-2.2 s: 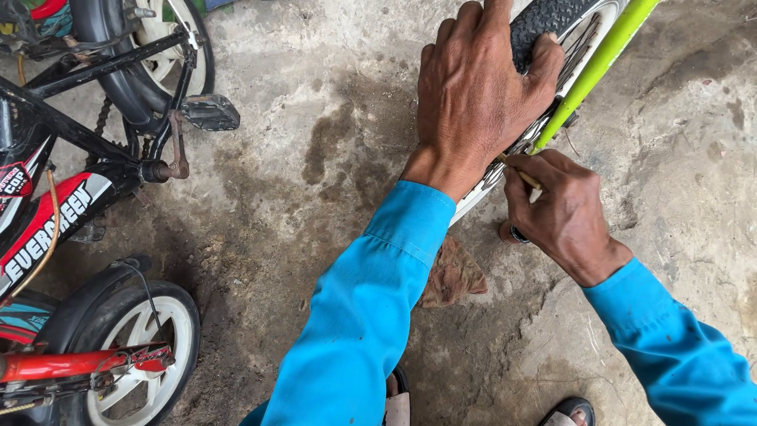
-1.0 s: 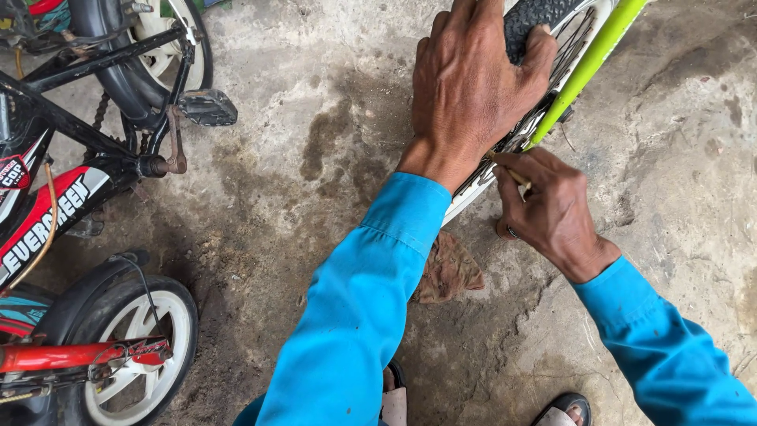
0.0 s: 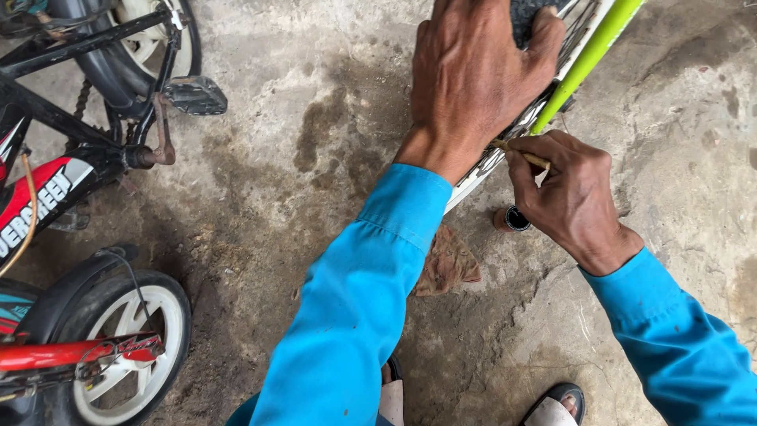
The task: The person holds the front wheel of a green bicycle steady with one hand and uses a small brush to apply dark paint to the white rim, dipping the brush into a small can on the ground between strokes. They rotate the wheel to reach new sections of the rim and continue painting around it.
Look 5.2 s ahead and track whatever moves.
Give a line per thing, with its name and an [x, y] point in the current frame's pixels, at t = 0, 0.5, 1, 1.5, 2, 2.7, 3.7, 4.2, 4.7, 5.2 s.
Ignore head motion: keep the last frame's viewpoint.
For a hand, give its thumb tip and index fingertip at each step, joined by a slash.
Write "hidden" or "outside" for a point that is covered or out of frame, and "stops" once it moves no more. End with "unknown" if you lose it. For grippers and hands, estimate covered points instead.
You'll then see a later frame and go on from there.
small wooden-handled paintbrush: [523, 154] [529, 155] [511, 268] [482, 228] [471, 211] [471, 196] [468, 193] [471, 194] stops
green bicycle's white-rimmed front wheel: [526, 90] [519, 87] [540, 111] [542, 108] [542, 111] [551, 108] [551, 107] [549, 106] [546, 106] [552, 95]
left hand: [547, 13]/outside [550, 14]/outside [515, 17]/[483, 21] [495, 21]/[466, 30] [499, 16]/[466, 30] [511, 21]/[480, 28] [512, 20]/[478, 35] [507, 20]/[478, 28] [502, 23]/[473, 28] [503, 24]/[483, 32]
right hand: [515, 155]/[511, 145] [514, 151]/[513, 141] [541, 279]/[533, 268] [501, 237]/[490, 226] [478, 220]/[470, 206] [474, 205]/[470, 190] [476, 203]/[470, 188] [477, 204]/[473, 189] [480, 201]/[476, 188] [484, 199]/[478, 184]

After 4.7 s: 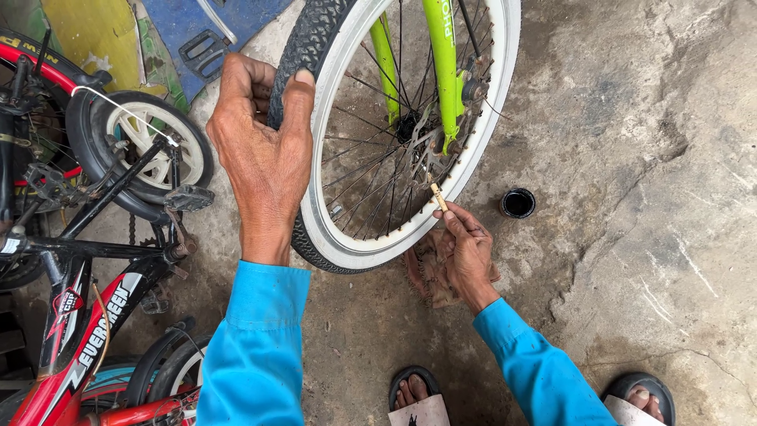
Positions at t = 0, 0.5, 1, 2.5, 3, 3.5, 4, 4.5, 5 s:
small wooden-handled paintbrush: [439, 198] [430, 199] [459, 254] [555, 195] [554, 196] [557, 191] [583, 186] [484, 198] [422, 218]
green bicycle's white-rimmed front wheel: [402, 123] [395, 114] [368, 127] [395, 122] [390, 132] [389, 135] [389, 137] [388, 140] [399, 129]
left hand: [301, 81]/[280, 97] [307, 78]/[290, 96] [315, 70]/[285, 86] [316, 79]/[295, 91] [316, 76]/[292, 93] unknown
right hand: [446, 205]/[442, 192] [440, 207]/[436, 190] [472, 271]/[471, 258] [542, 196]/[542, 188] [541, 199]/[542, 190] [550, 181]/[553, 182] [573, 175]/[567, 174] [509, 186]/[497, 188] [441, 219]/[432, 213]

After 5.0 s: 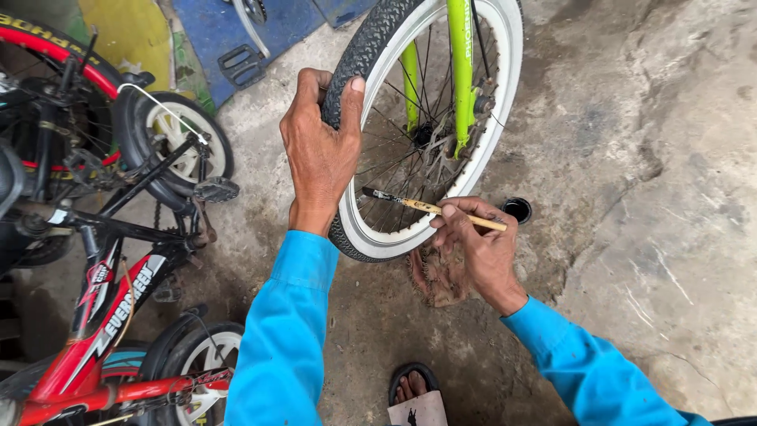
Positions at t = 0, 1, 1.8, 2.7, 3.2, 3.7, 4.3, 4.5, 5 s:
right hand: [451, 210]/[443, 206] [443, 204]/[435, 202] [441, 205]/[434, 202] [441, 205]/[432, 204] [440, 202]/[432, 201] [445, 194]/[440, 193] [448, 196]/[443, 194] [448, 201]/[442, 194] [436, 209]/[432, 201]

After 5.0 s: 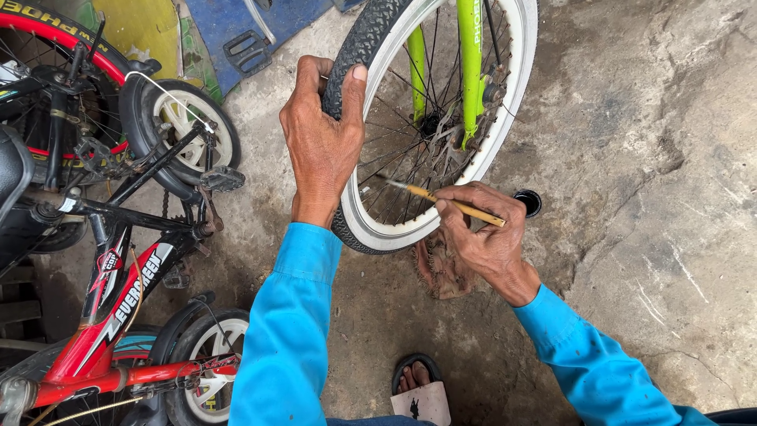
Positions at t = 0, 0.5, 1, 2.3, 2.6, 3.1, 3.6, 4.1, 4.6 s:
small wooden-handled paintbrush: [441, 200] [443, 195] [448, 202] [441, 192] [441, 191] [441, 195] [443, 196] [435, 190] [431, 181]
green bicycle's white-rimmed front wheel: [432, 118] [431, 117] [432, 118] [431, 119] [429, 119] [428, 120] [426, 120] [425, 119] [411, 125]
right hand: [441, 202]/[437, 194] [445, 197]/[442, 189] [445, 202]/[443, 195] [440, 194]/[441, 185] [440, 194]/[441, 186] [441, 198]/[439, 192] [443, 199]/[441, 194] [427, 196]/[434, 182] [423, 186]/[430, 175]

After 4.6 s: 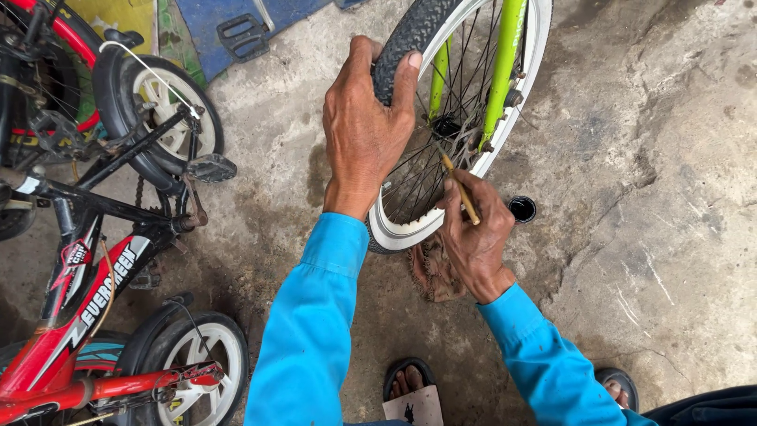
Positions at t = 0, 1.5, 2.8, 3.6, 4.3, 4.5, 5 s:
small wooden-handled paintbrush: [455, 180] [456, 197] [457, 186] [480, 159] [493, 222] [467, 228] [448, 203]
left hand: [414, 63]/[389, 60] [411, 60]/[388, 60] [414, 60]/[388, 56] [422, 60]/[388, 41] [417, 59]/[392, 57] stops
right hand: [447, 184]/[454, 173] [455, 197]/[455, 189] [452, 188]/[456, 180] [471, 152]/[471, 151] [493, 214]/[488, 210] [468, 238]/[469, 225] [440, 222]/[449, 198]

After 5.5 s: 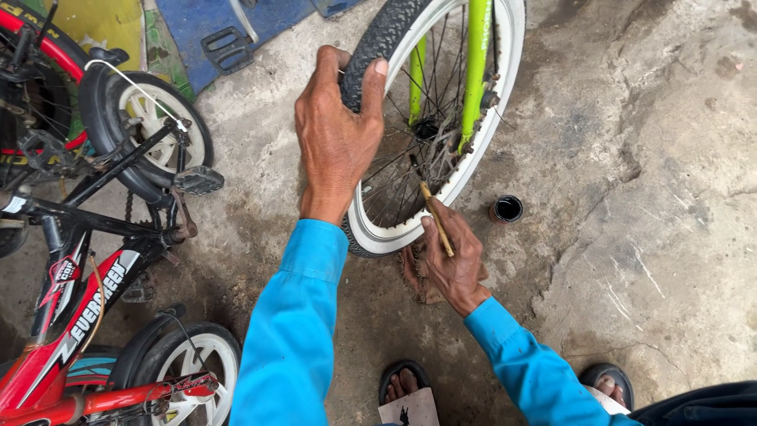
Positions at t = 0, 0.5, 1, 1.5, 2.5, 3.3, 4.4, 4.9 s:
small wooden-handled paintbrush: [432, 206] [435, 212] [433, 229] [431, 238] [431, 243] [435, 240] [443, 226] [444, 213]
left hand: [381, 68]/[355, 60] [375, 68]/[355, 71] stops
right hand: [427, 221]/[432, 199] [430, 224]/[436, 206] [428, 235]/[429, 220] [430, 238]/[429, 227] [437, 246]/[429, 240] [442, 240]/[433, 234] [445, 231]/[440, 221] [443, 224]/[442, 211]

